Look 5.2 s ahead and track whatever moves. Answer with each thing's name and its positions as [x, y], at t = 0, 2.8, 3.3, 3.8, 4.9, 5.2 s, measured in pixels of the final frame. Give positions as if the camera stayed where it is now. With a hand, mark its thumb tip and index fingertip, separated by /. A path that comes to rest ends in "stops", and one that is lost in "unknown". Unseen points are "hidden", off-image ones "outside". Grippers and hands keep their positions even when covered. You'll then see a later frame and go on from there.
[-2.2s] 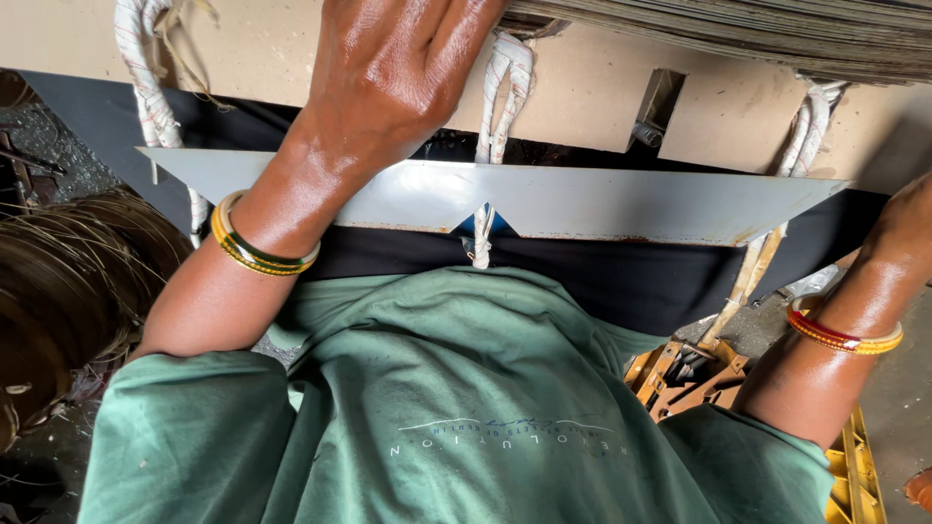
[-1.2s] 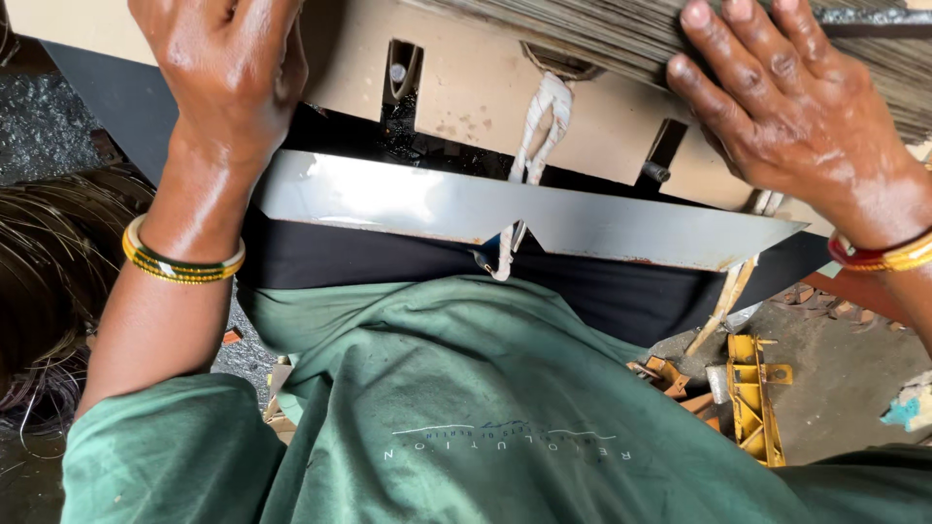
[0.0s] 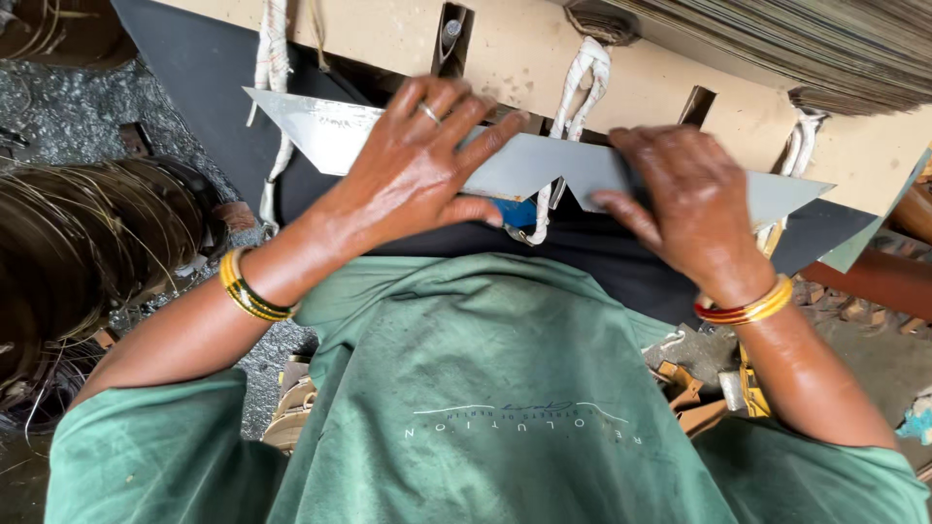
right hand: [609, 190]/[633, 145] [677, 85]/[692, 80] [641, 103]/[653, 98] [690, 91]/[703, 91] [704, 115]/[734, 93] [707, 117]/[729, 92]

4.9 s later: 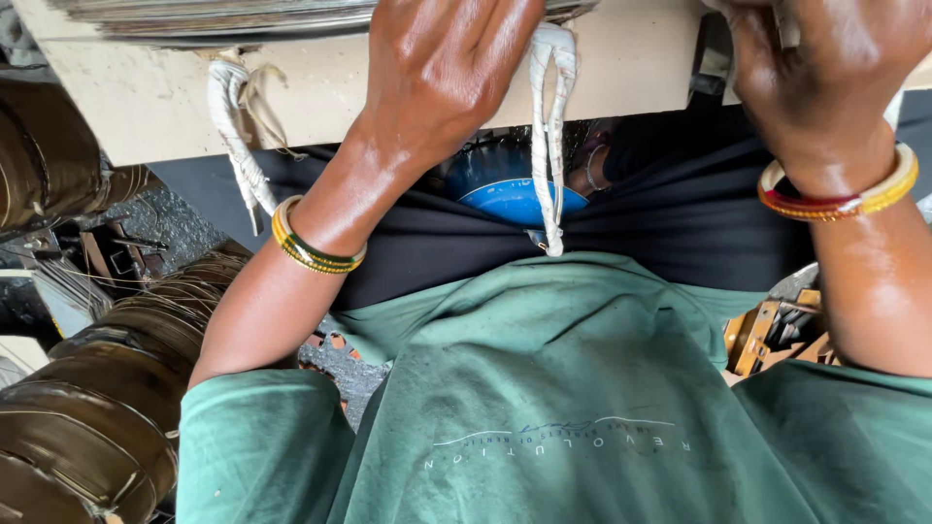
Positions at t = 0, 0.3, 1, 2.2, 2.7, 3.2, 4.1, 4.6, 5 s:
bunch of notched steel lamination strips: hidden hidden hidden hidden [224, 64] [224, 64] [219, 58] [206, 70] [141, 149]
left hand: [495, 12]/outside [507, 21]/[516, 11] [334, 27]/outside [378, 28]/outside unknown
right hand: [730, 38]/outside [736, 36]/outside outside outside [504, 127]/[478, 95] [487, 124]/[469, 70] [555, 114]/[536, 72] [520, 96]/[493, 67] [462, 115]/[431, 96]

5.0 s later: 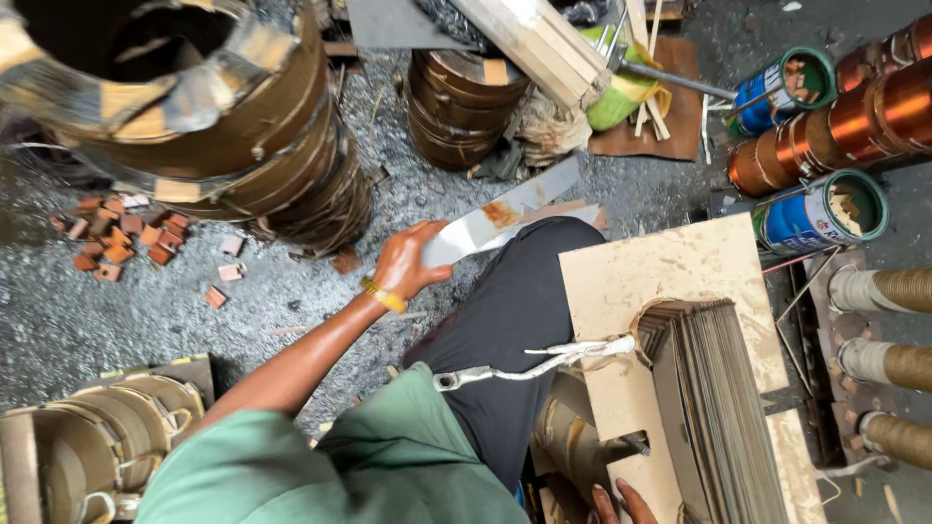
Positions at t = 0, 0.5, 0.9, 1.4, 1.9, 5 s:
bunch of notched steel lamination strips: [502, 214] [649, 311] outside outside outside outside
left hand: [459, 265]/[457, 213] [457, 424]/[460, 355] outside [547, 464]/[612, 473] outside outside
right hand: [575, 478]/[586, 455] outside outside outside outside outside

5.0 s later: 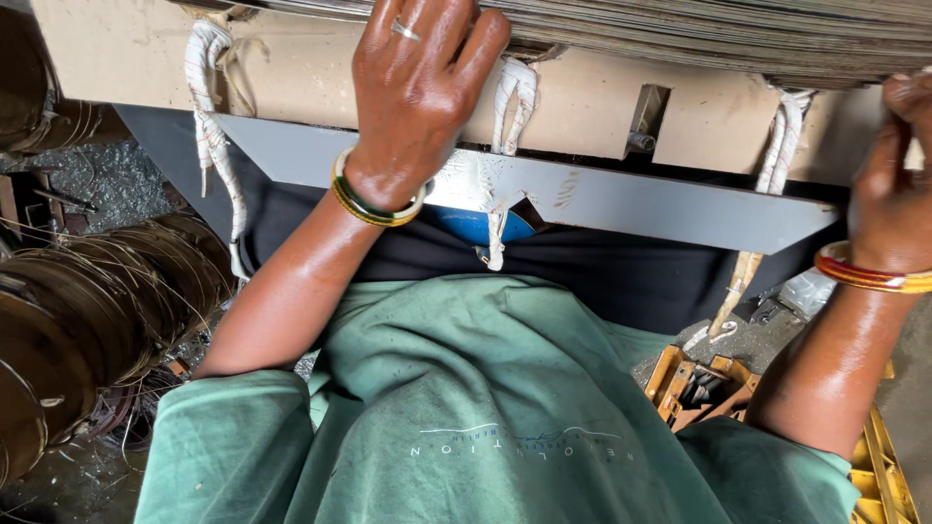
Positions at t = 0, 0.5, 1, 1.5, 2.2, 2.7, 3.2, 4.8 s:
left hand: [473, 53]/[479, 31] [291, 55]/[305, 27] [285, 87]/[291, 43] unknown
right hand: [898, 135]/[884, 97] [829, 136]/[816, 110] [828, 140]/[806, 110] [814, 155]/[790, 106] [538, 219]/[563, 164] [545, 207]/[569, 164] [544, 200]/[566, 165] [566, 111]/[552, 89]

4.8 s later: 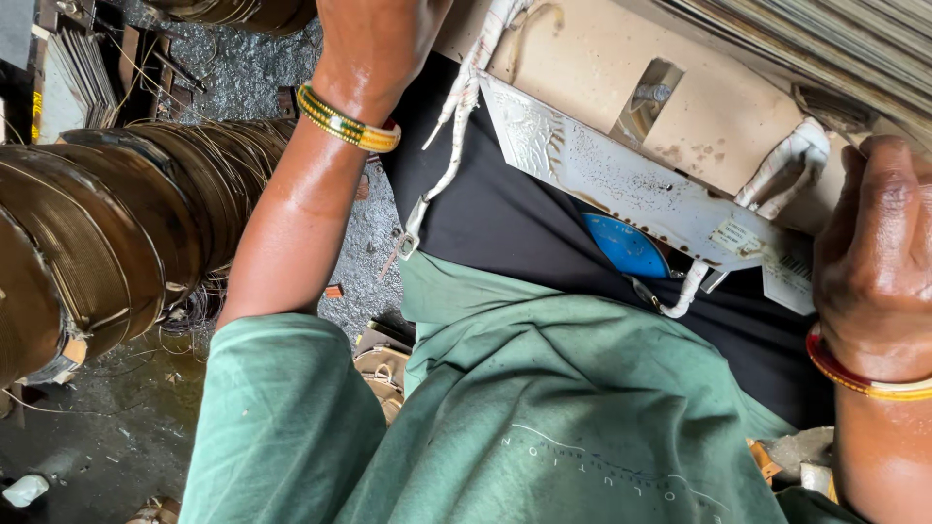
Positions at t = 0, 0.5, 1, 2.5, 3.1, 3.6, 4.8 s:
right hand: [878, 206]/[877, 178] [871, 202]/[861, 179] [913, 207]/[918, 193] outside outside outside [752, 292]/[813, 256]

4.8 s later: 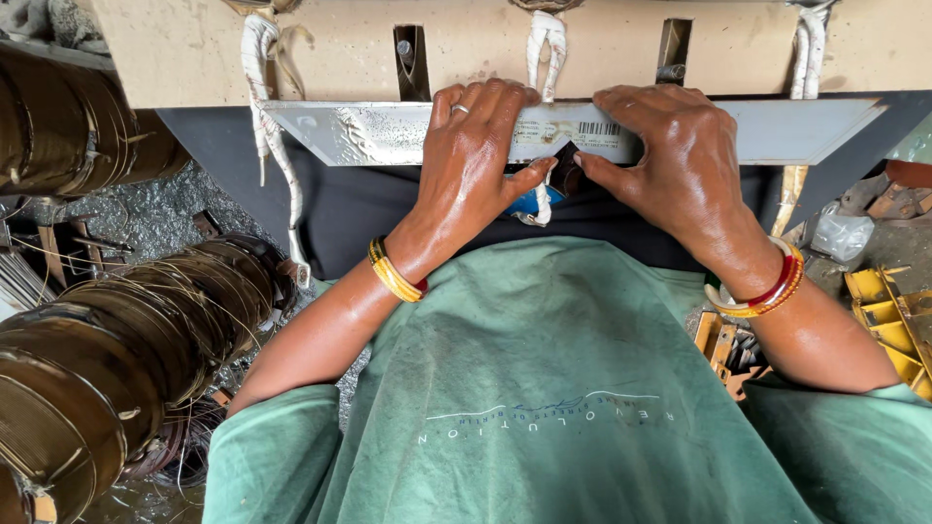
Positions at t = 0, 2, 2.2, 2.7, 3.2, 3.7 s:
thin flexible steel lamination strip: hidden [568, 49] [562, 67] [536, 87] [560, 71] [593, 73]
left hand: [550, 168]/[528, 102] [555, 50]/[564, 21] [544, 76]/[556, 39] [497, 117]/[509, 86] [525, 83]/[550, 54] [533, 86]/[575, 51]

